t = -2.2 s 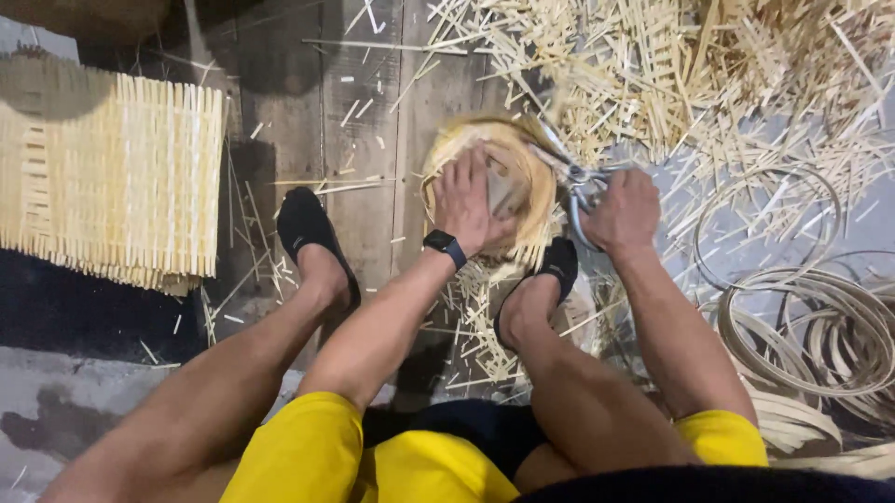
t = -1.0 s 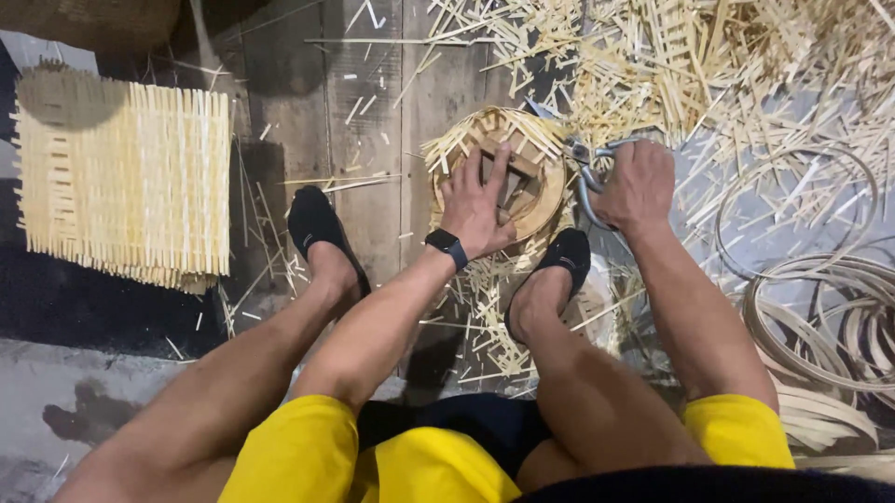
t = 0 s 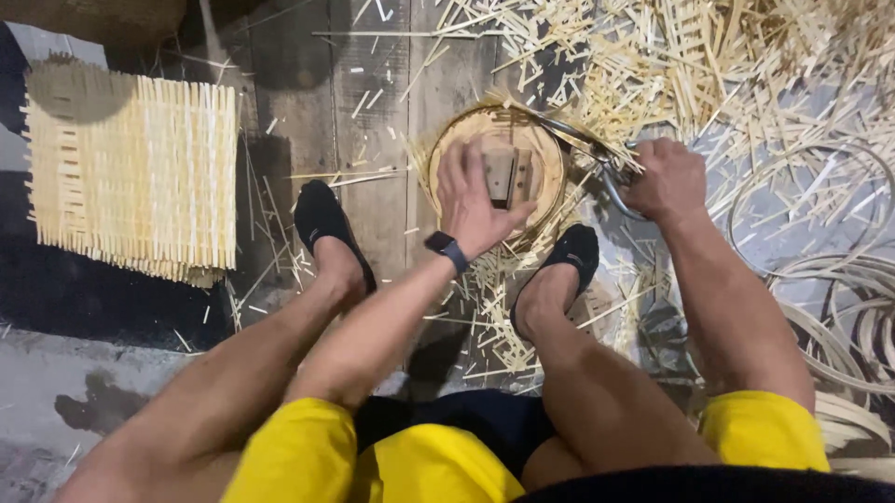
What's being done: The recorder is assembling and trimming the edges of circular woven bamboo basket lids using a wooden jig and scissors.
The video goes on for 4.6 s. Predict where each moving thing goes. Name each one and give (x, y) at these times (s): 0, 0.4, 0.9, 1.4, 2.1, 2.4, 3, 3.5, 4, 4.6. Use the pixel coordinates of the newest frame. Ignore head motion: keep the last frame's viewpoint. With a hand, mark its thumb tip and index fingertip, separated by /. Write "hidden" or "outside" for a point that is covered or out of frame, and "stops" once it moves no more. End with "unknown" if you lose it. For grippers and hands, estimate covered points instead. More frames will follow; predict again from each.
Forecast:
large metal scissors: (598, 151) (601, 159) (590, 160) (588, 157) (583, 153) (677, 137) (715, 124) stops
round wooden jig: (498, 179) (498, 179) (502, 185) (506, 181) (508, 188) (506, 188) (513, 205) (506, 204) (507, 173) (533, 186)
round woven bamboo lid: (496, 176) (498, 177) (502, 183) (506, 180) (508, 188) (506, 188) (512, 203) (506, 202) (507, 173) (519, 157)
left hand: (527, 215)/(497, 143) (510, 228)/(512, 162) (490, 234)/(526, 181) (529, 216)/(502, 136) (500, 240)/(543, 171) (509, 222)/(535, 147) (540, 138)/(527, 130) (453, 175)/(446, 174) (461, 204)/(471, 200) (492, 184)/(492, 154)
right hand: (610, 182)/(644, 162) (617, 177)/(640, 163) (600, 174)/(632, 158) (602, 171)/(629, 148) (602, 173)/(638, 152) (653, 148)/(671, 159) (568, 192)/(572, 196) (563, 217)/(565, 219) (557, 214)/(554, 219) (533, 200)/(551, 171)

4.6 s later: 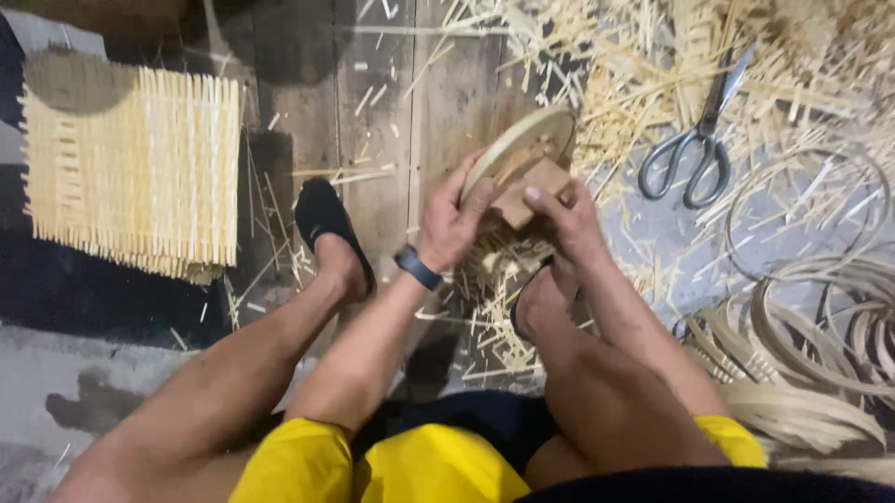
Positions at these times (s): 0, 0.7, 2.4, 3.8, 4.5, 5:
round wooden jig: (529, 186) (650, 171) (659, 167) (467, 140) hidden hidden
round woven bamboo lid: (515, 156) (457, 135) hidden hidden hidden hidden
woven bamboo mat: (133, 162) (133, 162) (133, 162) (104, 125) (490, 144) (483, 144)
left hand: (487, 183)/(487, 154) (475, 142)/(447, 107) unknown
right hand: (528, 200)/(545, 171) (624, 180)/(688, 152) (633, 178)/(696, 149) (580, 156)/(569, 159) (558, 168)/(569, 166) (768, 249)/(793, 249)

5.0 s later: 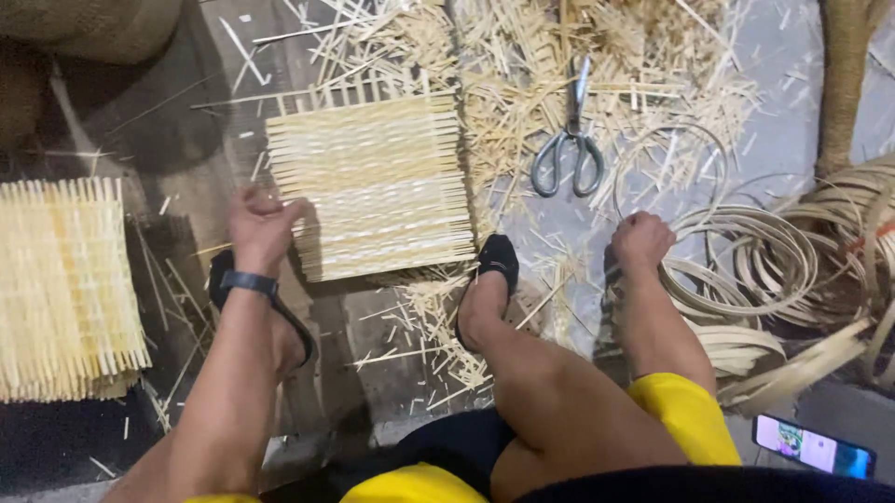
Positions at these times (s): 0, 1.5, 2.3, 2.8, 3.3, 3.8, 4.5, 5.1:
woven bamboo mat: (371, 183) (346, 196) (346, 196) (346, 196) (346, 196) (346, 196) (346, 196) (376, 185)
thin bamboo hoop: (671, 176) (415, 236) (405, 139) (377, 157) (383, 177) (385, 171) (387, 184) (400, 188)
left hand: (302, 205)/(263, 187) (282, 153)/(340, 203) (240, 171)/(271, 201) (266, 183)/(269, 175) (291, 198)/(285, 193) (303, 195)/(294, 193) (305, 206)/(297, 201) (355, 128)/(357, 119)
right hand: (623, 218)/(639, 212) (353, 208)/(355, 196) (442, 89)/(431, 112) (422, 148)/(423, 137) (436, 168)/(440, 158) (436, 171)/(438, 161) (437, 180)/(441, 168) (362, 275)/(342, 225)

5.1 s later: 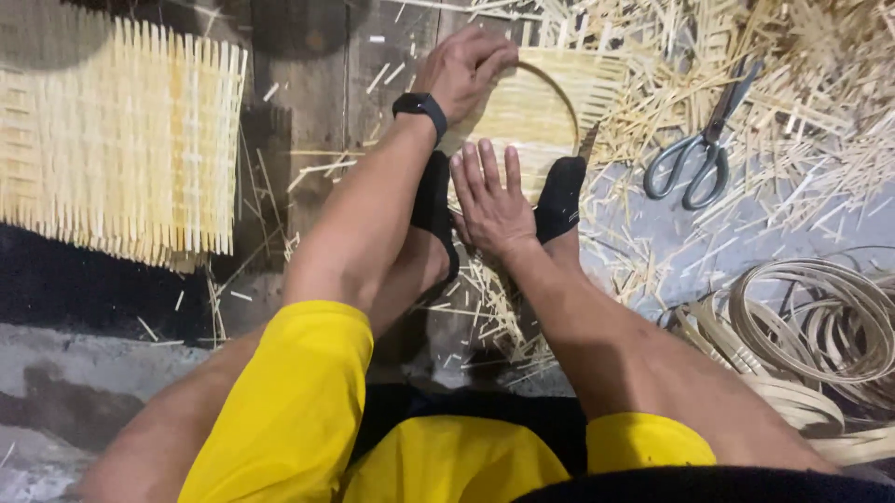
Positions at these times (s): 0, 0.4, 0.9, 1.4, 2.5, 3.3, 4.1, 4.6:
large metal scissors: (706, 138) (706, 138) (706, 138) (706, 138) (608, 169) (610, 154) (608, 157) (602, 152)
round wooden jig: hidden hidden hidden (511, 77) (512, 143) (522, 152) (528, 162) (534, 170)
woven bamboo mat: (524, 126) (517, 136) (498, 146) (540, 126) (530, 150) (534, 156) (535, 159) (548, 168)
thin bamboo hoop: (509, 136) (501, 146) (497, 149) (520, 106) (511, 147) (519, 154) (522, 161) (534, 170)
left hand: (509, 55)/(510, 46) (502, 64)/(502, 59) (498, 54)/(486, 67) (506, 138)/(514, 113) (543, 193)/(524, 111) (519, 202)/(526, 104) (546, 205)/(520, 121) (524, 222)/(554, 129)
right hand: (455, 215)/(457, 158) (480, 167)/(484, 126) (539, 64)/(544, 84) (749, 186)/(751, 180) (601, 200)/(639, 176) (613, 183)/(637, 171) (620, 179)/(642, 168) (609, 177)/(643, 158)

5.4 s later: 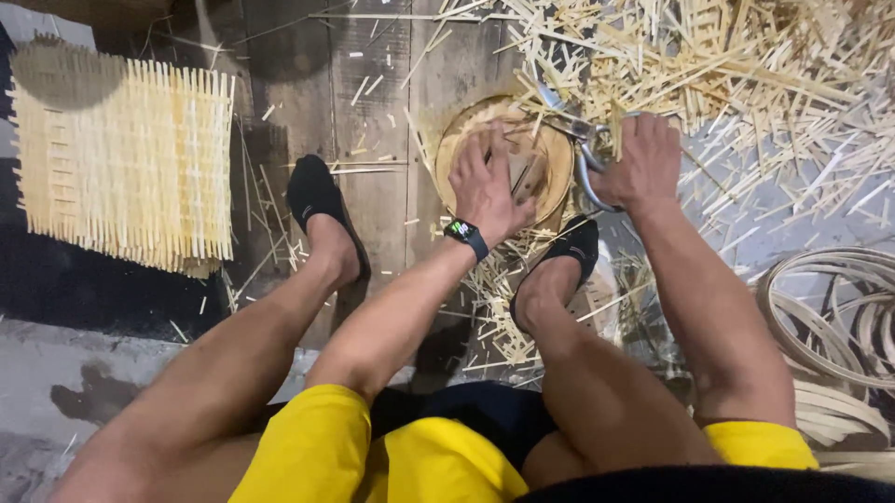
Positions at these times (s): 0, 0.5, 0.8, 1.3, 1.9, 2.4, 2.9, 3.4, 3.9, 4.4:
large metal scissors: (583, 134) (594, 151) (584, 137) (601, 143) (585, 139) (698, 119) (705, 113) stops
round wooden jig: (505, 165) (497, 163) (501, 165) (498, 161) (498, 165) (497, 166) (504, 183) (511, 170) (518, 167) (508, 158)
woven bamboo mat: (505, 163) (497, 162) (501, 164) (498, 161) (498, 165) (497, 166) (504, 183) (511, 173) (518, 170) (508, 161)
thin bamboo hoop: (505, 163) (497, 162) (501, 164) (498, 161) (498, 165) (497, 166) (504, 183) (511, 173) (518, 170) (508, 161)
left hand: (529, 203)/(488, 122) (493, 221)/(509, 120) (488, 215)/(527, 131) (505, 211)/(512, 120) (481, 188)/(534, 153) (497, 113)/(485, 81) (528, 115)/(518, 105) (449, 160)/(442, 155) (454, 159)/(452, 158) (469, 198)/(477, 194)
right hand: (595, 166)/(634, 138) (617, 177)/(637, 163) (604, 161)/(637, 145) (626, 157)/(641, 143) (594, 165)/(634, 139) (654, 158)/(698, 145) (566, 179)/(568, 184) (603, 221)/(596, 228) (560, 205)/(563, 214) (554, 201)/(556, 212)

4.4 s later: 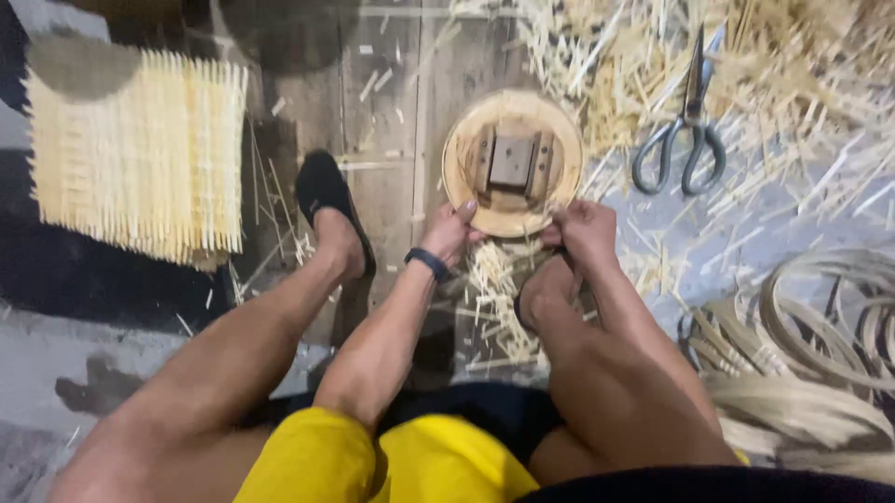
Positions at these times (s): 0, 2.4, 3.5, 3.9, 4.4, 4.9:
round wooden jig: (512, 161) (693, 184) (701, 186) (523, 136) (497, 128) hidden
woven bamboo mat: (136, 149) (136, 149) (136, 149) (136, 149) (111, 133) (489, 133)
right hand: (557, 204)/(558, 214) (670, 180)/(758, 168) (686, 182)/(770, 168) (587, 143)/(571, 133) (563, 152)/(556, 163) (599, 130)/(574, 128)

